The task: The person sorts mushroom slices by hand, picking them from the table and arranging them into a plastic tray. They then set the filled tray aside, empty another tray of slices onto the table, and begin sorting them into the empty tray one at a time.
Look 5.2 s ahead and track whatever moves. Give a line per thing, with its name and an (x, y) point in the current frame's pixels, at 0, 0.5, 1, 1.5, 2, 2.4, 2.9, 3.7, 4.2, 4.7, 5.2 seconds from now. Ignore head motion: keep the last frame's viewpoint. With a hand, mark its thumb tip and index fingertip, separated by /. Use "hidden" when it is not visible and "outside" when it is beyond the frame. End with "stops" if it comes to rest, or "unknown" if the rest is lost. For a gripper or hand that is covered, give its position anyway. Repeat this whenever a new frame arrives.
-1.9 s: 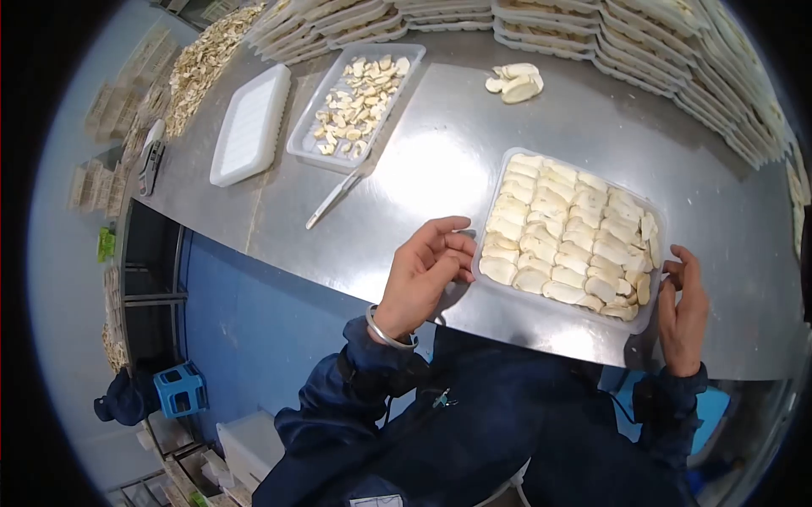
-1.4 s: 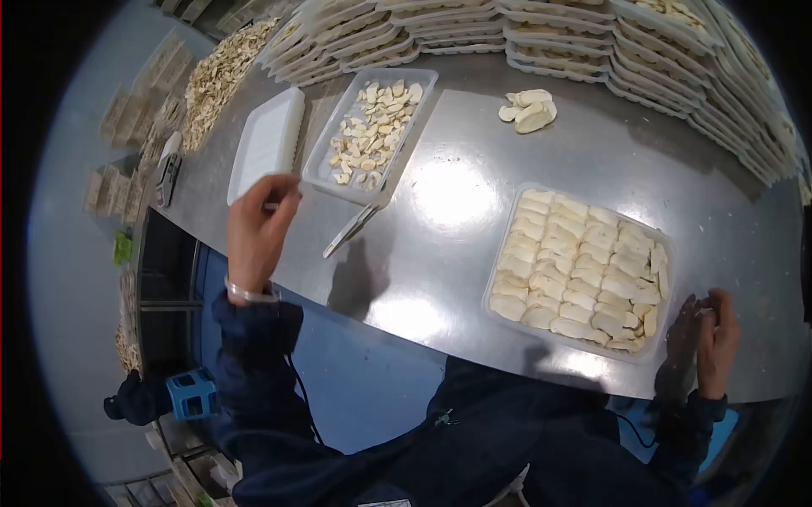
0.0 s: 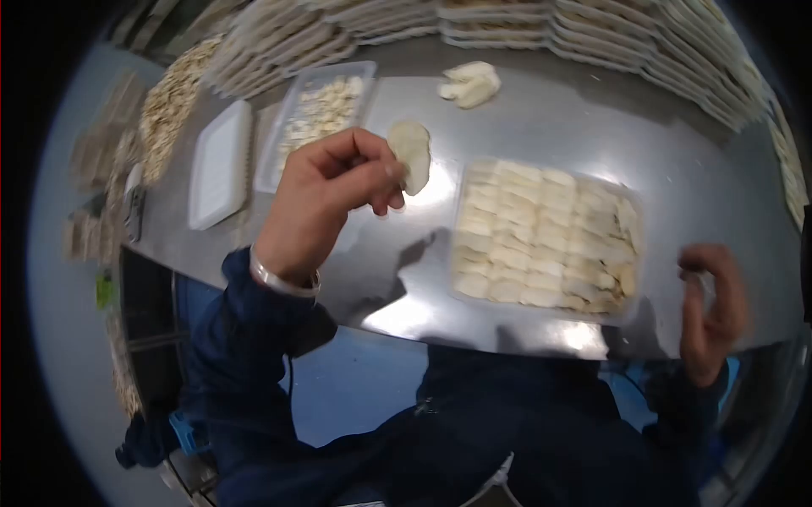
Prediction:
bunch of mushroom slices: (469, 84) (469, 84) (469, 84) (469, 84) (469, 84) (469, 84) (469, 84) (531, 81) (682, 180) hidden hidden
oblong mushroom slice: (409, 156) (668, 257) (677, 268) (677, 267) (580, 302) stops
left hand: (391, 167)/(388, 169) (607, 281)/(617, 256) (319, 259)/(324, 242) (330, 267)/(332, 253) (336, 270)/(337, 256) (343, 269)/(343, 254) (365, 174)/(357, 143) (513, 101)/(516, 72) (484, 75)/(493, 68) (367, 278)/(361, 255) (371, 281)/(368, 260)
right hand: (694, 280)/(693, 251) (674, 284)/(684, 279) (689, 285)/(697, 265) (683, 281)/(689, 272) (598, 321)/(603, 301) (609, 313)/(612, 288) (673, 286)/(680, 256) (696, 291)/(702, 265) (719, 250)/(722, 219) (681, 205)/(678, 181) (666, 151)/(663, 140)

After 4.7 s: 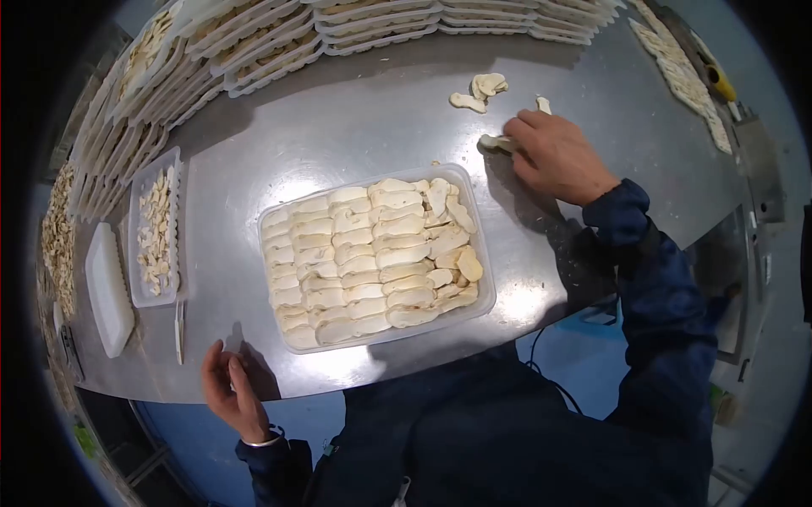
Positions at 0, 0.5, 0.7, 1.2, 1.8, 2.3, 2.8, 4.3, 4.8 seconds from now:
curved mushroom slice: (467, 101) (462, 101) (469, 107) (504, 171) (461, 179) (430, 182) stops
wide oval mushroom slice: (490, 82) (490, 82) (490, 82) (490, 82) (490, 82) (490, 82) (490, 82) (509, 92) (511, 192)
right hand: (523, 153)/(510, 128) (483, 103)/(479, 92) (479, 107)/(484, 98) (526, 180)/(525, 158) (485, 187)/(488, 170) (455, 189)/(450, 171) (592, 117)/(584, 104) (521, 96)/(514, 80) (525, 202)/(527, 179)

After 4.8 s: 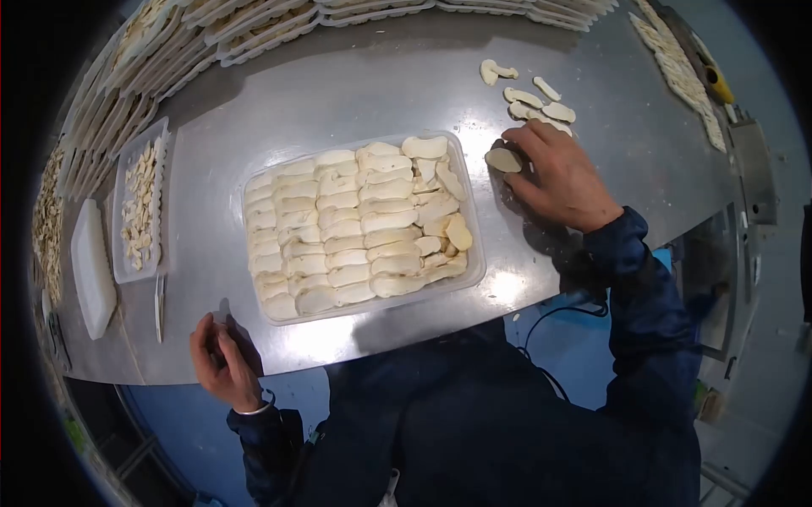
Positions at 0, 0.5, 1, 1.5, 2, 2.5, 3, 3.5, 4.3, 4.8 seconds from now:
wide oval mushroom slice: (504, 160) (476, 151) (430, 161) stops
small narrow mushroom slice: (505, 71) (505, 71) (505, 71) (509, 71) (512, 75) (516, 159) (517, 158) (477, 193) (441, 202) (441, 202)
right hand: (518, 172)/(520, 148) (496, 169)/(499, 142) (453, 172)/(456, 149) (525, 75)/(523, 61) (529, 78)/(528, 75) (577, 138)/(575, 125) (534, 169)/(536, 153) (501, 210)/(511, 193) (581, 94)/(587, 90) (548, 94)/(562, 91)

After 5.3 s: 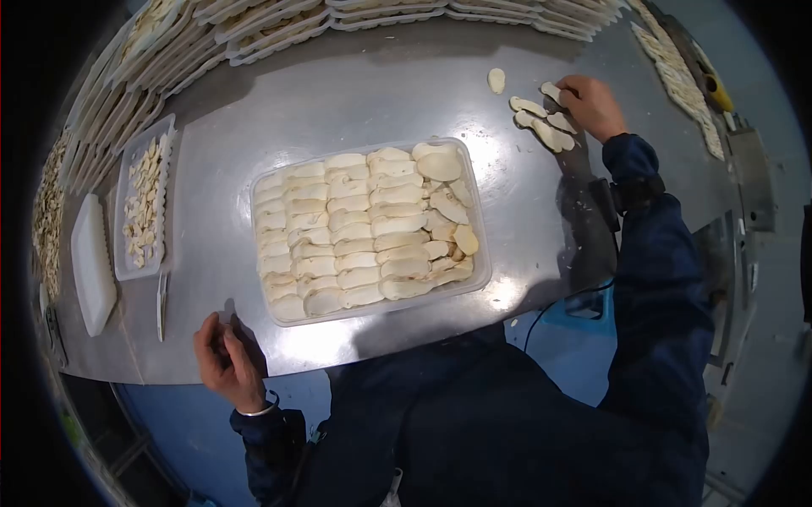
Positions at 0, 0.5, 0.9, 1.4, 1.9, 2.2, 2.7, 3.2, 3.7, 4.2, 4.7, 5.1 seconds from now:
slender mushroom slice: (552, 91) (552, 94) (448, 181) (438, 177) stops
short oval mushroom slice: (496, 80) (496, 80) (496, 80) (496, 80) (496, 81) (494, 75) (486, 93) (460, 191) (439, 190) stops
long mushroom slice: (528, 105) (528, 105) (528, 105) (528, 105) (528, 105) (528, 105) (528, 105) (528, 105) (528, 105) (528, 105) (529, 103) (455, 206)
right hand: (565, 93)/(561, 86) (557, 100)/(567, 96) (467, 192)/(475, 173) (457, 190)/(461, 171) (506, 80)/(516, 74) (495, 83)/(510, 80) (492, 100)/(500, 86) (474, 205)/(476, 183) (462, 206)/(457, 180) (576, 106)/(579, 93) (543, 111)/(548, 105) (481, 217)/(485, 195)

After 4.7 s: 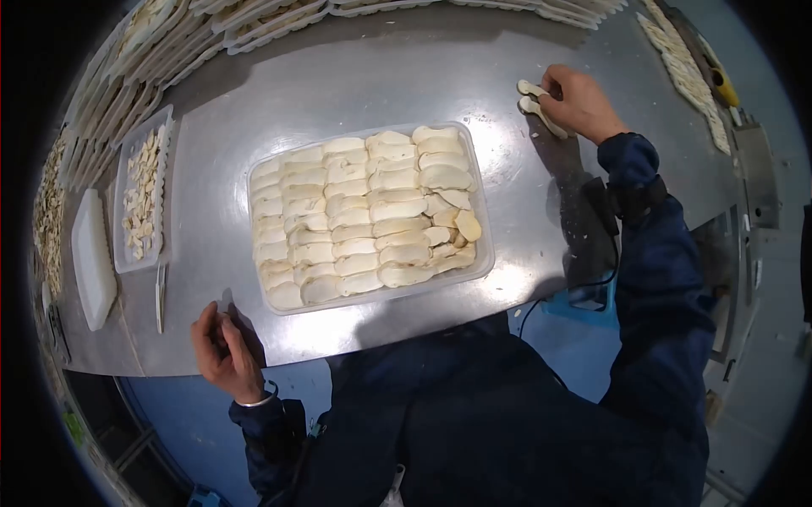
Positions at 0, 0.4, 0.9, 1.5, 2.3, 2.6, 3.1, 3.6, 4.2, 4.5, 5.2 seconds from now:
long mushroom slice: (533, 89) (457, 190) (444, 189) stops
long capped mushroom slice: (542, 114) (542, 114) (542, 114) (542, 114) (535, 116) (498, 167) (446, 207) stops
thin mushroom slice: (569, 112) (569, 112) (569, 112) (569, 112) (569, 112) (569, 112) (569, 112) (569, 112) (569, 112) (573, 110) (562, 191)
right hand: (547, 96)/(552, 91) (483, 202)/(487, 179) (472, 204)/(472, 180) (555, 128)/(567, 119) (548, 124)/(555, 115) (517, 179)/(529, 161) (470, 218)/(473, 197) (547, 165)/(556, 138) (578, 140)/(578, 122) (587, 119)/(584, 108) (571, 197)/(587, 202)

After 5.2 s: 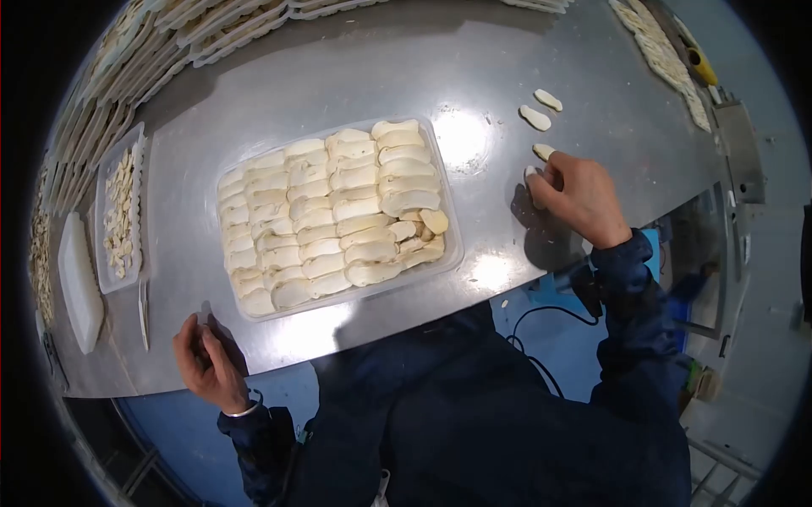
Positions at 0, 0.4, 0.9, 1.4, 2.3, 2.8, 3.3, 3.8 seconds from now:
thin mushroom slice: (530, 175) (533, 197) (523, 182) (411, 211) stops
tapered oval mushroom slice: (544, 152) (544, 152) (544, 152) (544, 152) (544, 152) (550, 161) (536, 172) (537, 171)
right hand: (541, 181)/(559, 185) (547, 186)/(536, 174) (540, 193)/(544, 178) (448, 225)/(443, 205) (552, 160)/(559, 140) (560, 167)/(563, 154) (555, 159)/(555, 144) (552, 179)/(553, 164)

